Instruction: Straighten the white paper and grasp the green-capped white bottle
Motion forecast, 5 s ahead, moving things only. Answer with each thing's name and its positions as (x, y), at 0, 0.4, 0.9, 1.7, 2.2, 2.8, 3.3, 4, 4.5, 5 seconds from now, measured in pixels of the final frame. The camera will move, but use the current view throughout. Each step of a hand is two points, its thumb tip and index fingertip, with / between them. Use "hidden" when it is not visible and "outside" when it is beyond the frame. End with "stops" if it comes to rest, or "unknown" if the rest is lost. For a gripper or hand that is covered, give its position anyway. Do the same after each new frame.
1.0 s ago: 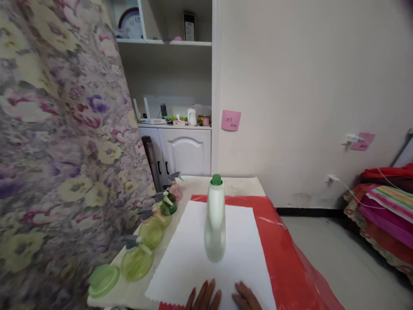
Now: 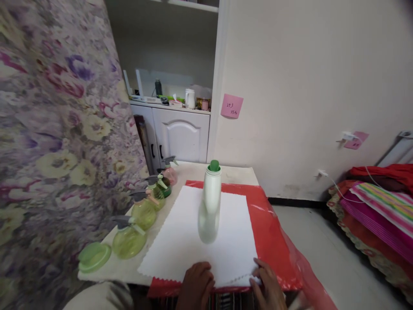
left hand: (211, 283)/(213, 283) (214, 286)/(215, 284) (213, 281)/(215, 282) (212, 273)/(214, 272) (225, 294)/(236, 280) (229, 296)/(242, 280) (220, 296)/(231, 285) (205, 308)/(223, 284) (204, 300)/(221, 275) (224, 298)/(233, 286)
right hand: (254, 278)/(253, 279) (254, 276)/(253, 277) (257, 272)/(256, 273) (257, 267)/(254, 267) (257, 266)/(255, 266) (237, 294)/(236, 269) (245, 291)/(240, 270) (249, 299)/(240, 274) (256, 282)/(255, 262) (258, 289)/(253, 271)

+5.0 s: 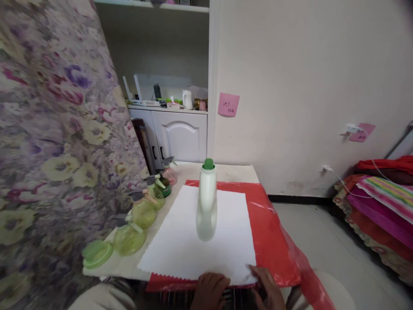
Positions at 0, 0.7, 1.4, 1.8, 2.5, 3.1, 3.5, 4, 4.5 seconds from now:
white paper with zigzag edges: (205, 245) (205, 245) (204, 245) (204, 244) (221, 231) stops
left hand: (220, 293)/(229, 283) (211, 287)/(217, 285) (202, 282)/(207, 277) unknown
right hand: (255, 286)/(250, 267) (259, 294)/(246, 279) (233, 286)/(228, 281) (242, 262)/(239, 261) (254, 219)/(252, 221) (251, 231)/(246, 225) stops

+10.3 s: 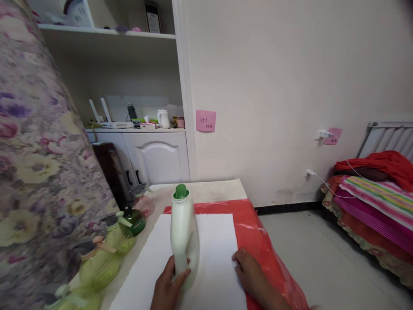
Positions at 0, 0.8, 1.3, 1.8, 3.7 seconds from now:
left hand: (188, 267)/(187, 260) (189, 267)/(187, 260) (190, 271)/(186, 261) (183, 258)/(187, 258) (183, 255)/(188, 258)

